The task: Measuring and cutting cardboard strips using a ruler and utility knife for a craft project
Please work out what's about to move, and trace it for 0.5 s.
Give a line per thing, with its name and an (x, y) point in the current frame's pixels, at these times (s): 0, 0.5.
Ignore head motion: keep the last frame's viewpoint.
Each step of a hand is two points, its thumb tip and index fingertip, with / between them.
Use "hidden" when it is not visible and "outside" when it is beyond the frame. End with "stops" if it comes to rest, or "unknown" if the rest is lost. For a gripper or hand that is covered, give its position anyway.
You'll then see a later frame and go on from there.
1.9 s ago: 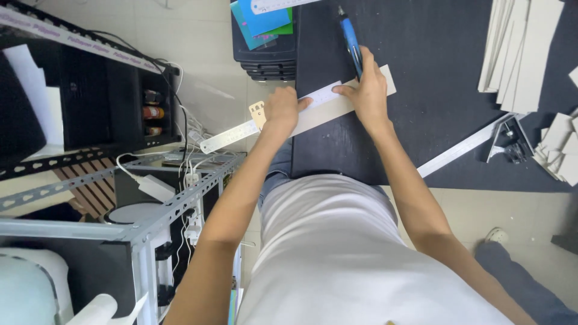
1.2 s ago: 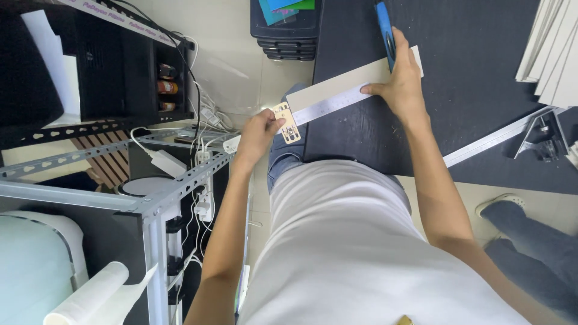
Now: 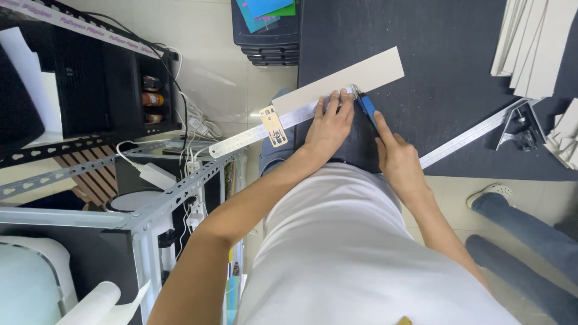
blue and black utility knife: (374, 117) (387, 56)
right hand: (379, 141)/(374, 116) (367, 93)/(377, 74)

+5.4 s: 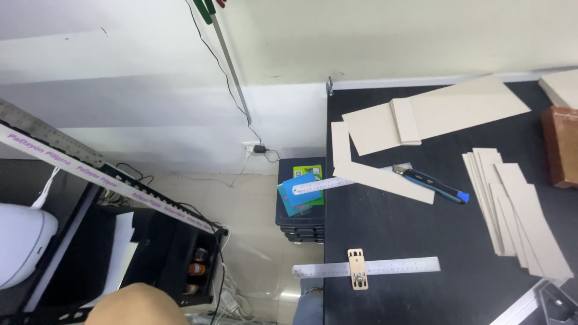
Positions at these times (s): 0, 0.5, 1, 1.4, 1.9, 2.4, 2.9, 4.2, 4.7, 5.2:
steel ruler with wooden stop: (367, 268) (367, 268) (367, 268) (359, 264) (313, 267) (309, 257) (309, 258) (302, 263) stops
blue and black utility knife: (433, 184) (433, 184) (433, 184) (433, 184) (433, 184) (433, 184) (433, 184) (390, 268) (376, 265) (406, 288)
long cardboard strip: (533, 219) (533, 219) (533, 219) (519, 206) (411, 235) (357, 243) (359, 245) (345, 248) stops

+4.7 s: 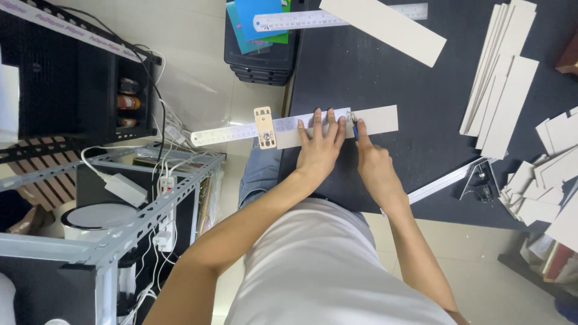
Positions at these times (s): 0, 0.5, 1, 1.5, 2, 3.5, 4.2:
steel ruler with wooden stop: (272, 127) (271, 127) (273, 128) (277, 145) (279, 146) (301, 144) (299, 132)
blue and black utility knife: (361, 140) (385, 165) (375, 112) (378, 119) (380, 122) (415, 113) (514, 111)
long cardboard strip: (336, 127) (336, 127) (338, 127) (336, 126) (339, 127) (336, 121) (373, 48)
left hand: (330, 147)/(343, 121) (328, 146)/(341, 122) (273, 118)/(263, 99) (261, 146)/(259, 146) (325, 158)/(338, 139) (298, 152)/(275, 127) (297, 140)/(276, 113)
right hand: (359, 145)/(359, 125) (365, 158)/(379, 150) (350, 120)/(379, 114) (348, 138)/(379, 118) (359, 135)/(383, 115) (396, 113)/(412, 114) (487, 112)/(519, 116)

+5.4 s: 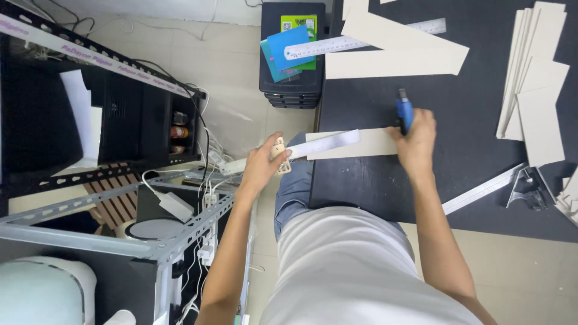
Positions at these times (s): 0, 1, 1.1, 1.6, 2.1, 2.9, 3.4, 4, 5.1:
steel ruler with wooden stop: (291, 153) (310, 141) (309, 141) (309, 143) (310, 143) (310, 152) (311, 153) (311, 153) (311, 138)
blue and black utility knife: (406, 119) (404, 131) (416, 135) (390, 156) (412, 139) (404, 139) (410, 156) (390, 176) (483, 81)
medium cardboard strip: (355, 144) (359, 142) (357, 142) (357, 143) (356, 144) (355, 143) (356, 143) (357, 142) (418, 41)
left hand: (291, 153)/(283, 134) (345, 162)/(363, 141) (352, 162)/(367, 141) (355, 168)/(372, 139) (352, 166)/(372, 141) (291, 150)/(291, 155) (355, 172)/(372, 153) (358, 170)/(373, 151) (308, 141)/(293, 123)
right hand: (394, 130)/(406, 118) (391, 134)/(407, 132) (410, 139)/(421, 135) (389, 161)/(397, 145) (397, 134)/(419, 120) (381, 145)/(410, 117) (401, 146)/(418, 123) (390, 180)/(395, 167) (463, 66)/(491, 60)

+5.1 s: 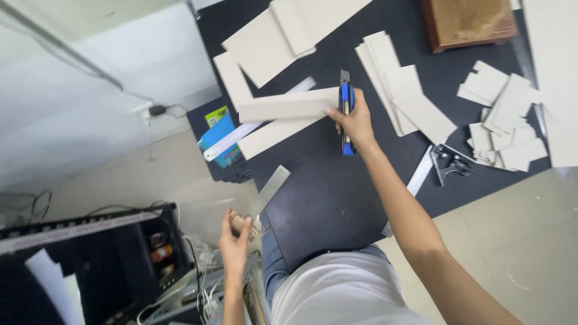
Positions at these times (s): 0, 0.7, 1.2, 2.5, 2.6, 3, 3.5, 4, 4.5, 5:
steel ruler with wooden stop: (251, 215) (273, 214) (288, 231) (282, 236) (282, 236) (299, 231) (307, 237) (267, 233) (265, 229) (249, 228)
blue and black utility knife: (347, 112) (438, 135) (347, 189) (439, 108) (453, 113) (369, 183) (375, 189) (318, 182) (336, 176) (298, 198)
short wide cardboard piece: (424, 115) (388, 131) (319, 220) (501, 130) stops
short wide cardboard piece: (404, 81) (404, 81) (404, 81) (413, 96) (405, 102) (332, 222) (339, 228) (302, 225) (293, 187) (293, 210)
left hand: (248, 220)/(231, 209) (274, 216)/(254, 199) (289, 235)/(271, 206) (283, 236)/(260, 216) (284, 236)/(263, 217) (294, 233)/(281, 205) (302, 240)/(288, 213) (263, 232)/(255, 213) (261, 229)/(253, 211) (246, 226)/(241, 208)
right hand: (327, 110)/(343, 96) (413, 138)/(432, 126) (335, 208)/(328, 191) (433, 116)/(442, 111) (429, 113)/(442, 111) (350, 205)/(350, 192) (354, 210)/(356, 198) (308, 204)/(307, 193) (327, 183)/(325, 167) (296, 205)/(284, 197)

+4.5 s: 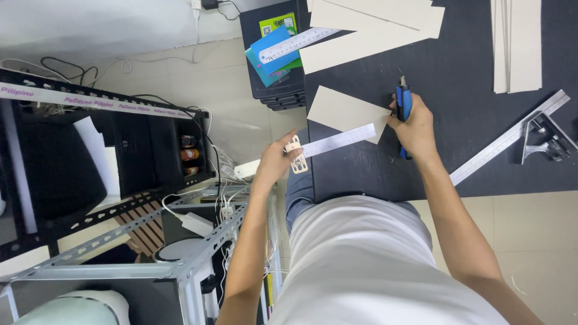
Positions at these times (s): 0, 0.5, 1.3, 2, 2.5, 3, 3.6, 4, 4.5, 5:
steel ruler with wooden stop: (305, 151) (289, 146) (309, 145) (303, 143) (268, 155) (285, 154) (301, 152) (376, 137) stops
blue and black utility knife: (404, 115) (352, 128) (398, 122) (405, 114) (526, 58) (554, 59) (544, 58) (530, 71) outside outside
short wide cardboard piece: (349, 115) (342, 138) (341, 136) (347, 124) (370, 18) stops
long cardboard strip: (526, 41) (526, 41) (526, 41) (526, 41) (523, 19) (521, 26) (522, 24) (525, 21) outside (559, 122)
metal combination square: (527, 130) (527, 130) (527, 130) (527, 130) (527, 130) (527, 130) (527, 130) (527, 130) (533, 140) (510, 145)
left hand: (303, 149)/(298, 129) (287, 141)/(286, 122) (306, 143)/(301, 124) (298, 145)/(292, 129) (262, 159)/(254, 145) (280, 153)/(273, 138) (297, 154)/(287, 137) (372, 149)/(371, 116) (487, 154)/(493, 138) (439, 154)/(445, 152)
right hand: (389, 120)/(394, 101) (348, 135)/(336, 123) (386, 129)/(386, 113) (382, 120)/(391, 107) (506, 67)/(532, 60) (518, 75)/(539, 67) (513, 72)/(550, 59) (514, 74)/(537, 65) outside (576, 163)/outside

